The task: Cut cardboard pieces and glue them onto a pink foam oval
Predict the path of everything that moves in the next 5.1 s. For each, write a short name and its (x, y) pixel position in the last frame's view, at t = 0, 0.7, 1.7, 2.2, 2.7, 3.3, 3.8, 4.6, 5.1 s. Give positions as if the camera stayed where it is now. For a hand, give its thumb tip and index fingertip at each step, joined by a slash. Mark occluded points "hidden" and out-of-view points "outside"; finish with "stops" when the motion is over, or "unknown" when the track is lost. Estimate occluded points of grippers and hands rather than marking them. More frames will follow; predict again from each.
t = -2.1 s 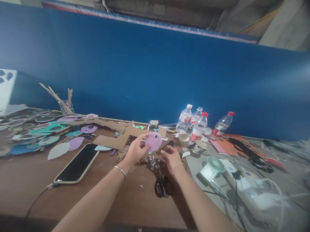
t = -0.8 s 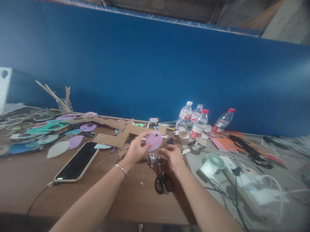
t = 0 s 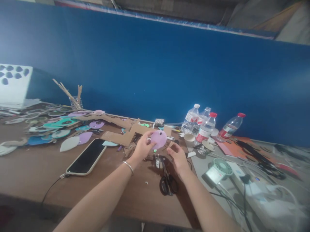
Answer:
pink foam oval: (158, 139) (124, 124) (134, 125) (139, 131) (136, 131) (132, 130) (153, 142) (142, 132) (144, 132)
black hot glue gun: (176, 142) (176, 142) (176, 142) (173, 146) (175, 138) (154, 142) (174, 139) (162, 141) (161, 142)
small cardboard piece: (168, 146) (188, 137) (147, 147) hidden hidden hidden hidden hidden hidden
left hand: (156, 143)/(154, 133) (125, 126)/(124, 125) (133, 128)/(128, 124) (139, 134)/(134, 126) unknown
right hand: (168, 148)/(169, 145) (185, 143)/(187, 137) (150, 147)/(150, 147) (177, 150)/(179, 146) (172, 147)/(173, 143) (155, 151)/(155, 148) (166, 142)/(166, 141) (159, 145)/(159, 152) (158, 145)/(158, 151)

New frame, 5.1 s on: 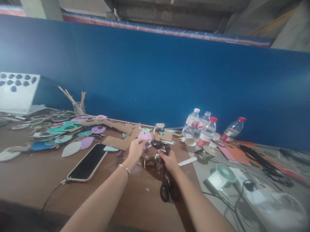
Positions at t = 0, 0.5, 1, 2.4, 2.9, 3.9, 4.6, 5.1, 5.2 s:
pink foam oval: (145, 137) (145, 137) (145, 137) (142, 136) (140, 135) (152, 140) (154, 141) stops
black hot glue gun: (161, 147) (161, 148) (161, 147) (162, 147) (161, 148) (167, 143) stops
small cardboard piece: hidden hidden hidden hidden hidden (156, 145) (157, 147) (160, 148) (163, 149)
left hand: (147, 141)/(147, 144) (146, 141)/(147, 144) (146, 142)/(147, 144) (144, 139)/(144, 140) (141, 138)/(141, 138) (151, 143)/(152, 143) (154, 146)/(155, 146) stops
right hand: (158, 150)/(158, 156) (158, 150)/(159, 156) (159, 150)/(160, 158) (159, 150)/(161, 159) (159, 151)/(160, 151) (158, 151)/(159, 148) (157, 151)/(161, 144) (159, 151)/(161, 147) (162, 151)/(163, 147)

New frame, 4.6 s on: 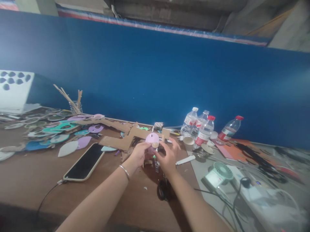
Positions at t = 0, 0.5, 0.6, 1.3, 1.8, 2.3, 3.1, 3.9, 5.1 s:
pink foam oval: (152, 140) (155, 141) (153, 141) (157, 139) (158, 140) (159, 141) (154, 141) stops
left hand: (152, 144)/(153, 145) (154, 146)/(155, 147) (153, 144)/(154, 146) (151, 146)/(154, 139) (153, 148)/(156, 140) (154, 148)/(157, 141) (151, 148)/(151, 138) (152, 145)/(149, 137) (154, 146)/(151, 142)
right hand: (155, 150)/(159, 143) (157, 150)/(160, 146) (160, 150)/(162, 145) (159, 147)/(159, 147) (160, 147)/(160, 147) (159, 147)/(159, 148) (162, 145)/(161, 143) (162, 146)/(160, 145) (160, 147)/(159, 146)

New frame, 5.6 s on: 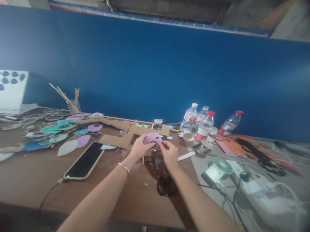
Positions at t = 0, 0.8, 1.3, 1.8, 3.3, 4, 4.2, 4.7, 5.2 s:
pink foam oval: (153, 139) (153, 139) (154, 139) (152, 140) (130, 131) (148, 151) stops
black hot glue gun: (165, 138) (165, 138) (165, 138) (165, 138) (165, 138) (165, 138) (165, 138) (165, 138) (162, 144)
small cardboard strip: hidden hidden hidden hidden (147, 133) (153, 146) (153, 145) (153, 145) (148, 142)
left hand: (154, 144)/(151, 139) (153, 143)/(151, 139) (151, 140)/(151, 137) (149, 138)/(150, 132) (124, 130)/(134, 124) (145, 148)/(152, 141) (148, 148)/(154, 141) (151, 147)/(152, 145) (149, 143)/(148, 142)
right hand: (161, 144)/(159, 143) (161, 144)/(160, 143) (161, 143)/(160, 143) (158, 147)/(157, 147) (149, 140)/(147, 140) (156, 147)/(157, 145) (156, 147)/(158, 146) (155, 148)/(155, 147) (166, 150)/(166, 144)

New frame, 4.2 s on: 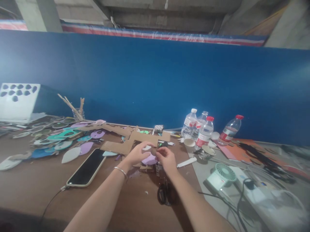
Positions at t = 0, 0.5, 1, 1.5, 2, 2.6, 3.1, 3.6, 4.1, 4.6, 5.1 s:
black hot glue gun: (164, 144) (164, 144) (162, 150) (162, 145) (158, 149) (156, 150) (156, 150) (157, 149) (158, 148) (161, 147) (160, 152)
small cardboard strip: (154, 151) (154, 151) (148, 148) (148, 145) stops
left hand: (149, 154)/(154, 146) (152, 153)/(153, 151) (149, 149)/(149, 148) (146, 147)/(146, 143) (146, 146)/(146, 142) (146, 148)/(148, 144) (146, 148)/(148, 144) (146, 148)/(147, 143) (146, 147)/(146, 142) (145, 145)/(145, 140) (147, 147)/(148, 142)
right hand: (156, 153)/(158, 152) (155, 154)/(156, 153) (167, 156)/(167, 150) (164, 152)/(165, 146) (158, 154)/(157, 157) (157, 153)/(158, 159) (158, 153)/(160, 163) (159, 151)/(161, 162) (160, 150)/(162, 163) (162, 149)/(163, 150) (165, 153)/(166, 150)

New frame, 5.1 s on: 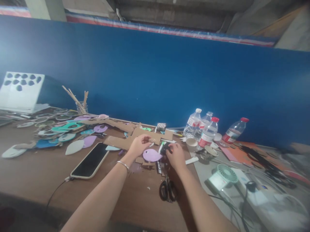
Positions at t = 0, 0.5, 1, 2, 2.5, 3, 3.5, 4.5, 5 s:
pink foam oval: (152, 155) (152, 155) (152, 155) (152, 155) (152, 155) (155, 154) (158, 149) (156, 144) (155, 143)
small cardboard strip: (152, 140) (159, 147) (158, 148) (158, 148) (151, 142) (157, 147) hidden hidden hidden
left hand: (150, 144)/(151, 139) (157, 151)/(159, 144) (156, 147)/(157, 148) (156, 152)/(158, 149) (151, 144)/(150, 140) (155, 154)/(158, 147) (154, 152)/(159, 146) (155, 147)/(151, 137) (155, 148)/(152, 138)
right hand: (168, 151)/(168, 148) (162, 149)/(162, 151) (161, 151)/(159, 151) (160, 151)/(159, 153) (163, 155)/(161, 151) (162, 152)/(161, 152) (165, 147)/(165, 147) stops

